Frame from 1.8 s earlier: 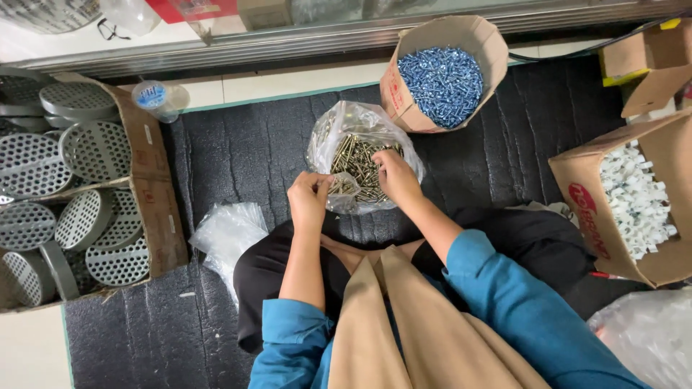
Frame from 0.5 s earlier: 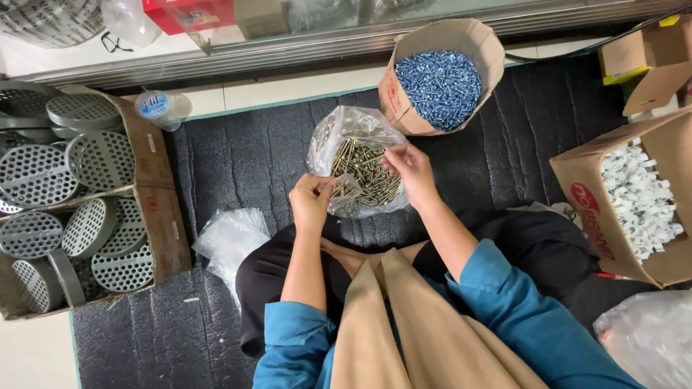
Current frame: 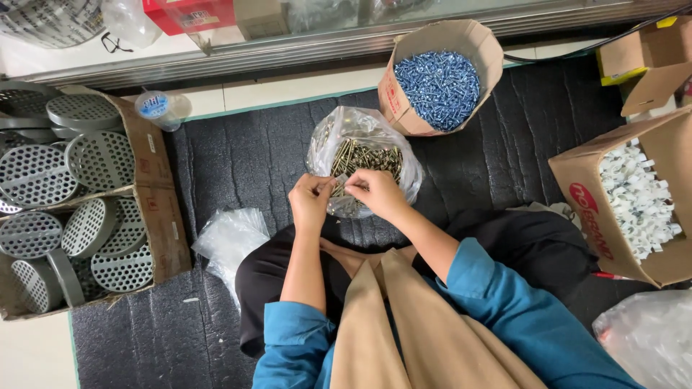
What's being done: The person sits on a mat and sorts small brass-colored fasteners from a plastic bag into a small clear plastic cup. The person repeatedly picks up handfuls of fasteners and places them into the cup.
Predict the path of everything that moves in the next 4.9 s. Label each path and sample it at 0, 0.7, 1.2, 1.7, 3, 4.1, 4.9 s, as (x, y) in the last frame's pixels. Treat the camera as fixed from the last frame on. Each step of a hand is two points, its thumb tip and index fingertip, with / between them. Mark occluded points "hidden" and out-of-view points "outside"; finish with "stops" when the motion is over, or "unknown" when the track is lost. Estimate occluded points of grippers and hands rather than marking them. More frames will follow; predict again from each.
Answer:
right hand: (346, 186)/(344, 184) (353, 196)/(353, 186) (362, 186)/(358, 177) (378, 200)/(372, 191) (333, 199)/(334, 196) (378, 176)/(366, 168) (393, 184)/(393, 185)

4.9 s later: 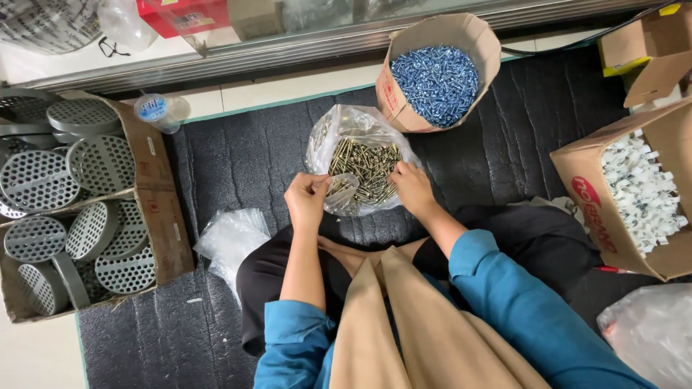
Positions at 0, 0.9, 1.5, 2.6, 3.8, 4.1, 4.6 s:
right hand: (392, 182)/(392, 183) (339, 183)/(334, 180) (336, 189)/(337, 188) (386, 189)/(385, 172) (343, 183)/(342, 180) (336, 194)/(329, 197) (352, 186)/(333, 187)

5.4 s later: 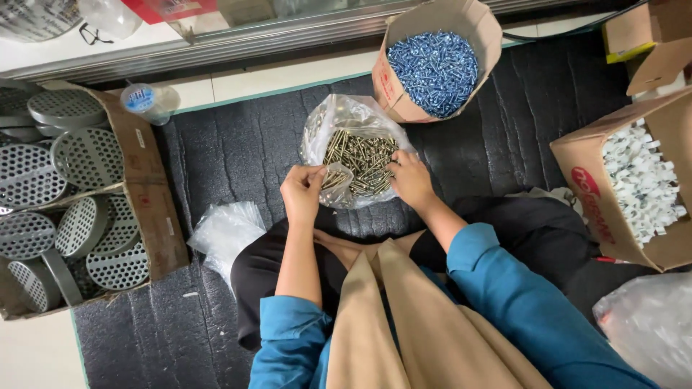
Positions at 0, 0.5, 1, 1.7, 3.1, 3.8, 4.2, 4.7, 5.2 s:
brass screw: hidden hidden (353, 160) (324, 175) hidden hidden hidden hidden hidden
brass screw: hidden hidden hidden hidden hidden hidden (350, 155) (324, 174) hidden
right hand: (391, 179)/(389, 170) (388, 179)/(387, 174) (352, 160)/(357, 142) (325, 186)/(328, 180) (384, 178)/(379, 164) (376, 162)/(378, 160) (360, 144)/(363, 141) (324, 179)/(325, 175) (329, 180)/(329, 174)

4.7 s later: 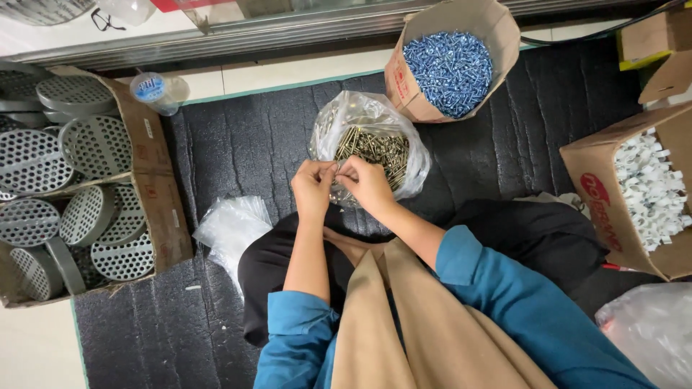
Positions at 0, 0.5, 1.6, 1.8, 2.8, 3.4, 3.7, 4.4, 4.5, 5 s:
brass screw: hidden hidden hidden hidden (380, 159) (343, 174) hidden hidden hidden hidden
left hand: (335, 168)/(333, 163) (337, 169)/(335, 164) (336, 169)/(333, 164) (335, 169)/(332, 164) (335, 169)/(333, 164) (336, 169)/(333, 164) (336, 169)/(334, 163) (336, 169)/(333, 164) (336, 170)/(333, 165) (307, 174)/(316, 164)
right hand: (336, 176)/(338, 172) (341, 178)/(341, 172) (393, 164)/(391, 153) (394, 156)/(398, 156) (369, 177)/(368, 165) (348, 178)/(344, 174) (341, 183)/(338, 178) (361, 174)/(357, 159) (365, 172)/(364, 154) (359, 176)/(358, 163)

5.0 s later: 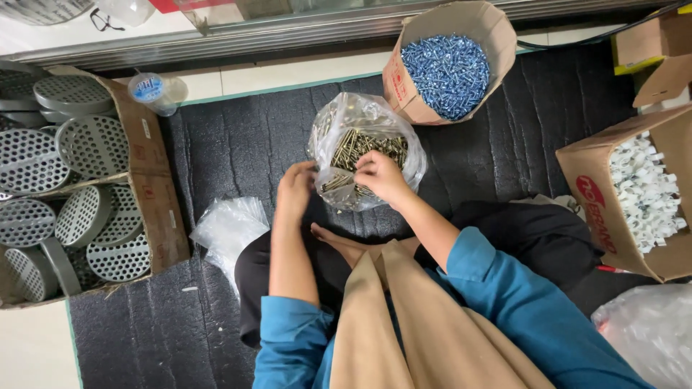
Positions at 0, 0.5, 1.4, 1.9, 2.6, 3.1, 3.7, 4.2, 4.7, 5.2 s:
small clear plastic pouch: (337, 187) (338, 183) (349, 194) (341, 205) (328, 219) (342, 202) (358, 192) stops
left hand: (305, 174)/(315, 165) (333, 207)/(328, 176) (344, 203)/(343, 186) (345, 208)/(341, 187) (308, 229)/(306, 220) (341, 194)/(337, 190) (353, 207)/(349, 204) (339, 233)/(351, 181) (351, 217)/(356, 188) (350, 215)/(356, 190)
right hand: (358, 177)/(356, 164) (364, 195)/(356, 167) (349, 213)/(354, 184) (354, 202)/(350, 198) (342, 232)/(329, 203) (342, 216)/(339, 187) (354, 208)/(351, 187) (356, 211)/(355, 186) (383, 175)/(379, 156) (382, 160)/(398, 150)

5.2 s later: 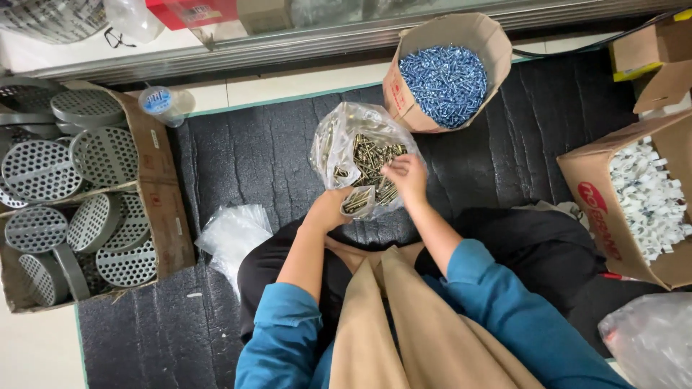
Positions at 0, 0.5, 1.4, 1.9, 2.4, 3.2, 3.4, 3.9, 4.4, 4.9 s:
brass screw: (390, 164) (370, 184) hidden hidden hidden hidden hidden hidden hidden hidden
brass screw: hidden hidden hidden hidden hidden hidden hidden hidden (403, 162) (355, 200)
right hand: (382, 166)/(398, 156) (371, 191)/(364, 178) (360, 203)/(374, 178) (377, 196)/(373, 174) (394, 185)/(387, 174) (380, 176)/(382, 173) (379, 179)/(379, 174) (379, 182)/(379, 178) (393, 164)/(393, 156) (361, 198)/(361, 192)

